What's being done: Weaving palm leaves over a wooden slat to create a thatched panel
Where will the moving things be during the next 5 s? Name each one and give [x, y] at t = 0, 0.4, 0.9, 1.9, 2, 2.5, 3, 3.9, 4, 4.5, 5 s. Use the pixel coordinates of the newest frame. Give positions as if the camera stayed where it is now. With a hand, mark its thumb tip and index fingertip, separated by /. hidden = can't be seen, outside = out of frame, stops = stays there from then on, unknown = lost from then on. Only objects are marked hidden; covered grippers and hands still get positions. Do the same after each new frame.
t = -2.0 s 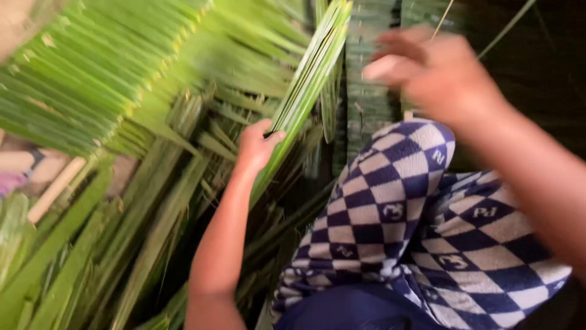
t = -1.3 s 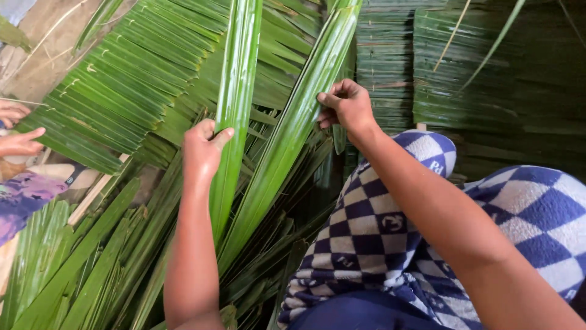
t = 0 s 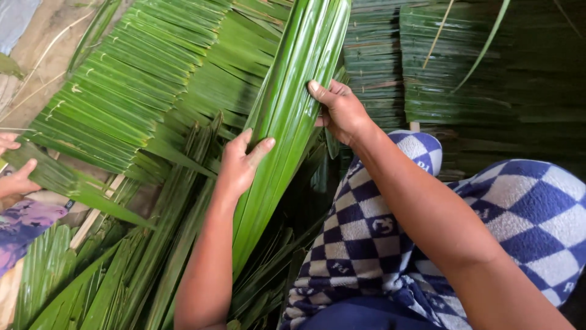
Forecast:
green palm leaf pair: [284, 124] [289, 123] [294, 113] [563, 67] [551, 84] [429, 147] [401, 148] [396, 142] [395, 140] [394, 141] [413, 125]
thatch panel on wooden slat: [458, 64] [458, 64] [458, 64] [458, 64] [458, 64] [458, 64] [458, 64] [458, 64] [458, 64] [523, 75] [558, 84]
left hand: [276, 138]/[267, 135] [278, 148]/[256, 144] [282, 144]/[257, 139] [492, 89]/[491, 75] [492, 102]/[491, 90] [398, 147]/[388, 143] [383, 144]/[370, 130] [388, 140]/[371, 127] [389, 140]/[371, 125] [397, 141]/[395, 115] [435, 139]/[409, 121]
right hand: [312, 82]/[309, 90] [315, 77]/[312, 85] [304, 72]/[310, 73] outside outside [478, 145]/[471, 153] [454, 147]/[450, 167] [415, 141]/[406, 146] [414, 138]/[405, 146] [412, 135]/[406, 145] [423, 130]/[415, 137]

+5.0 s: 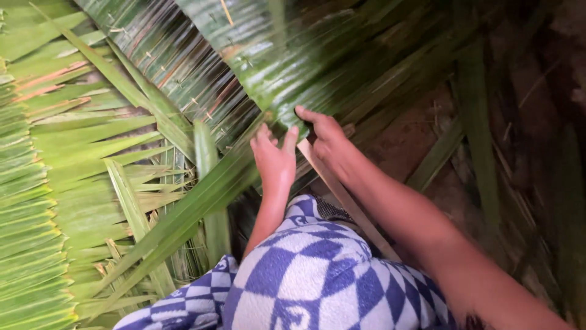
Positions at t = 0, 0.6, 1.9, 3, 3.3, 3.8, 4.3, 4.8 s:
green palm leaf pair: [279, 119] [316, 106] [302, 120] [294, 107] [297, 111] [308, 130] [295, 129] [295, 129]
thatch panel on wooden slat: [279, 50] [263, 31] [283, 67] [281, 57] [280, 62] [279, 63] [275, 77] [280, 77]
left hand: [296, 129]/[266, 126] [285, 114]/[278, 116] [271, 119]/[279, 123] [283, 128]/[288, 141] [301, 139]/[299, 148] [284, 153]/[289, 165] [278, 153]/[286, 158] [275, 150]/[283, 154]
right hand: [297, 108]/[303, 112] [312, 119]/[310, 133] [303, 105]/[318, 112] [302, 94]/[308, 100] [304, 94]/[313, 99] [305, 116]/[319, 121] [295, 113]/[310, 109] [295, 115]/[307, 114]

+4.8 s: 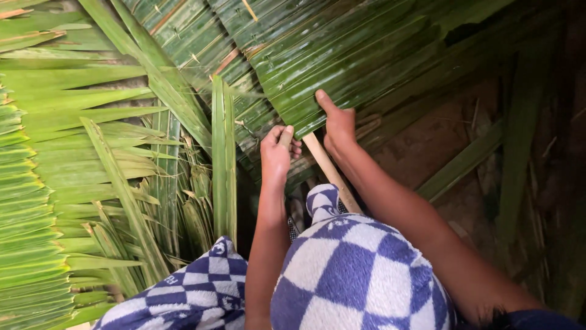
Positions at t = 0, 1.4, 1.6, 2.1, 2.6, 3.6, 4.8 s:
green palm leaf pair: [311, 108] [313, 108] [313, 105] [313, 99] [311, 92] [310, 100] [315, 98]
thatch panel on wooden slat: [302, 46] [305, 49] [304, 46] [307, 42] [302, 18] [307, 18] [303, 12]
thin stitching strip: [215, 87] [215, 87] [215, 87] [215, 87] [215, 87] [135, 39] [509, 28]
left hand: [288, 129]/[294, 134] [227, 107]/[221, 100] [286, 87]/[260, 82] [304, 102]/[293, 103] [302, 100]/[291, 105] [289, 86]/[288, 84] [295, 80]/[288, 78]
right hand: [315, 93]/[326, 93] [314, 92]/[324, 94] [317, 91]/[325, 93] [312, 89]/[318, 93] [315, 87]/[323, 90] [317, 81]/[324, 89] [322, 78]/[330, 82]

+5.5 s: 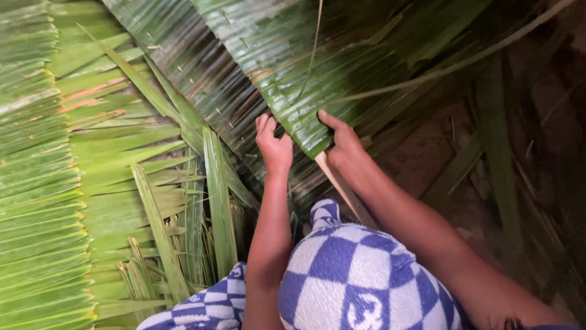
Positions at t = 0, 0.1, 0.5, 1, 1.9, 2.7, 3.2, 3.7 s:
thatch panel on wooden slat: [293, 57] [294, 59] [297, 64] [296, 72] [305, 78] [297, 55] [296, 56] [299, 65]
thin stitching strip: [467, 60] [467, 60] [467, 60] [455, 149] [284, 114] [221, 98] hidden hidden
left hand: [291, 126]/[286, 115] [292, 127]/[289, 117] [290, 151]/[286, 142] [292, 124]/[305, 124] [292, 131]/[303, 130] [311, 123]/[308, 128] [156, 69]/[144, 80] [242, 226]/[180, 110]

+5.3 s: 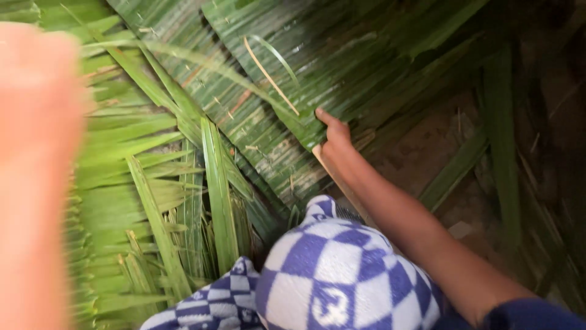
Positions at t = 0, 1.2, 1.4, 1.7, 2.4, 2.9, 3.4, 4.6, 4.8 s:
green palm leaf pair: [311, 126] [302, 123] [305, 120] [305, 125] [303, 123] [305, 118] [301, 122] [302, 109] [302, 107]
thin stitching strip: [197, 60] [267, 53] [268, 53] [223, 63] [167, 93] [232, 96] [220, 95] [230, 83] [229, 83]
left hand: [58, 75]/[64, 54] [286, 136]/[276, 121] [302, 127]/[295, 131] [260, 85]/[265, 102] [245, 124]/[268, 129] [298, 125]/[300, 125] [280, 100]/[260, 108] [290, 122]/[303, 136] [294, 126]/[305, 141]
right hand: [318, 107]/[329, 113] [309, 105]/[318, 110] [308, 108]/[318, 112] [310, 107]/[317, 110] [309, 103]/[317, 109] [305, 104]/[313, 111] [305, 101]/[317, 108] [301, 119]/[302, 126] [299, 117]/[300, 126]

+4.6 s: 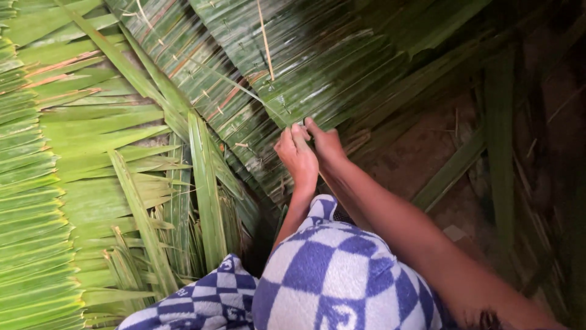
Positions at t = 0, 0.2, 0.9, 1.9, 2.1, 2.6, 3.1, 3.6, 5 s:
green palm leaf pair: [307, 112] [306, 110] [302, 104] [287, 98] [283, 100] hidden hidden hidden hidden
thatch panel on wooden slat: [293, 57] [294, 56] [266, 17] [275, 37] [263, 35] outside stops
thin stitching strip: [233, 82] [233, 83] [320, 0] [288, 13] [275, 22] [212, 16] stops
green palm leaf pair: hidden hidden hidden hidden hidden hidden [194, 223] [204, 246] [179, 265]
left hand: [294, 125]/[307, 140] [299, 130]/[310, 146] [300, 125]/[294, 123] [277, 108]/[284, 116] [275, 112]/[284, 121] [222, 134]/[206, 111] outside/[170, 324] [241, 264]/[223, 257] [186, 291]/[183, 273]
right hand: [304, 122]/[305, 128] [303, 120]/[303, 128] [309, 145]/[308, 156] [281, 118]/[281, 133] [279, 114]/[278, 128] [326, 119]/[322, 112] [230, 101]/[233, 106] [146, 306]/[131, 258] [159, 202]/[168, 185]

